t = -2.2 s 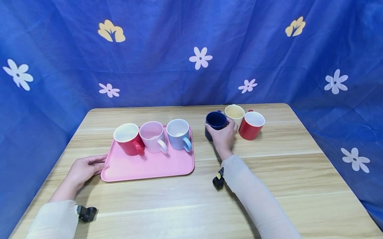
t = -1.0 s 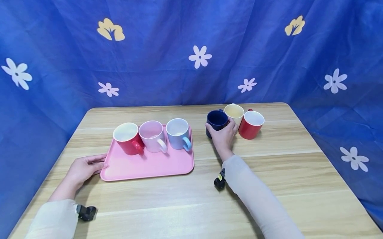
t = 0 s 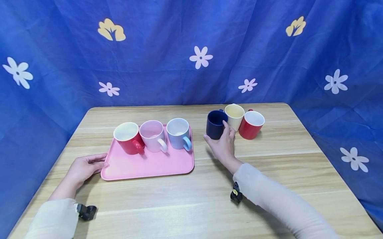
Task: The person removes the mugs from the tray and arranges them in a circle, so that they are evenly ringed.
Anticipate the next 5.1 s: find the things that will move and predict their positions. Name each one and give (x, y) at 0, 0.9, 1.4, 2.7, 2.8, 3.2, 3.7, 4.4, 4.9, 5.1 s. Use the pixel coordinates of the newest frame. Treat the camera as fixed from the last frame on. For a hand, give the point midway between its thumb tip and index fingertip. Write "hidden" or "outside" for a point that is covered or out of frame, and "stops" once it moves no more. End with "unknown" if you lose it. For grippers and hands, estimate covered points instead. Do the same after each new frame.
light blue mug: (179, 133) (179, 133) (179, 133) (178, 133) (178, 133) (178, 134) (178, 134) (181, 135) (194, 140) (201, 142)
right hand: (204, 128) (184, 140) (177, 147) (178, 144) (178, 144) (177, 145) (176, 144) (182, 145) (199, 149) (207, 152)

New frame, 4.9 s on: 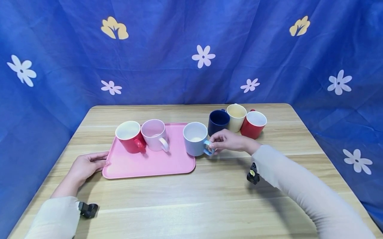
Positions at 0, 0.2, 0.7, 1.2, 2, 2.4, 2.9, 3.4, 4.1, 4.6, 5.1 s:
light blue mug: (196, 139) (203, 141) (222, 147) (242, 147) (257, 144) stops
right hand: (200, 149) (208, 151) (229, 156) (248, 158) (261, 156) (264, 154) (265, 153) (268, 152) (270, 141) (253, 136) (230, 136)

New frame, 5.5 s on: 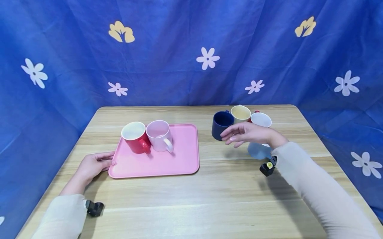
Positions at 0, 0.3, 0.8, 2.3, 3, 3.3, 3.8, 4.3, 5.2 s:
pink mug: (159, 135) (159, 135) (159, 135) (159, 136) (160, 138) (162, 141) (168, 144) (179, 143) (201, 143)
right hand: (216, 138) (202, 140) (183, 142) (156, 144) (160, 146) (163, 148) (171, 150) (182, 150) (205, 152)

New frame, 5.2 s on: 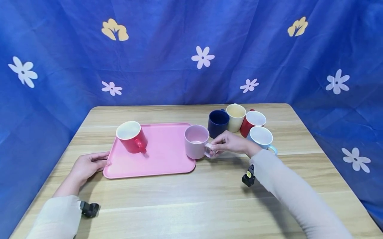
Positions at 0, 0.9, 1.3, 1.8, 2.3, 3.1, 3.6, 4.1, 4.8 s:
pink mug: (197, 142) (218, 147) (226, 149) (235, 150) (240, 150) stops
right hand: (201, 151) (221, 157) (229, 159) (238, 161) (243, 161) (246, 161) (250, 156) (240, 143) (203, 136)

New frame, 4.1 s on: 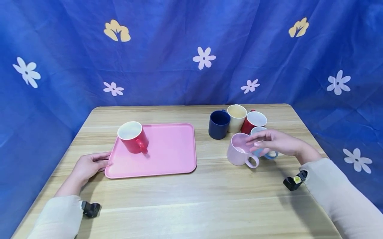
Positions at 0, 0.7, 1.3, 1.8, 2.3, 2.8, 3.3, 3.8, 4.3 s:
red mug with white inside: (132, 137) (132, 137) (132, 137) (132, 137) (132, 137) (132, 137) (132, 137) (135, 138) (140, 141)
right hand: (241, 143) (204, 136) (171, 142) (150, 141) (139, 140) (132, 143) (128, 148) (133, 146) (141, 147)

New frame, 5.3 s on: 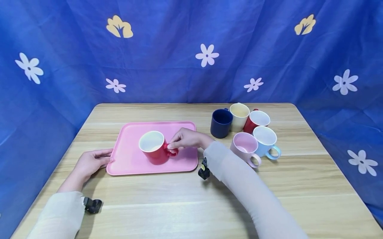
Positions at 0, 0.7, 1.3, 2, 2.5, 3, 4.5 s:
red mug with white inside: (154, 147) (171, 146) (184, 145) (196, 142) (202, 143) (209, 140) (221, 139)
right hand: (158, 150) (176, 149) (187, 150) (196, 150) (200, 152) (203, 151) (210, 150)

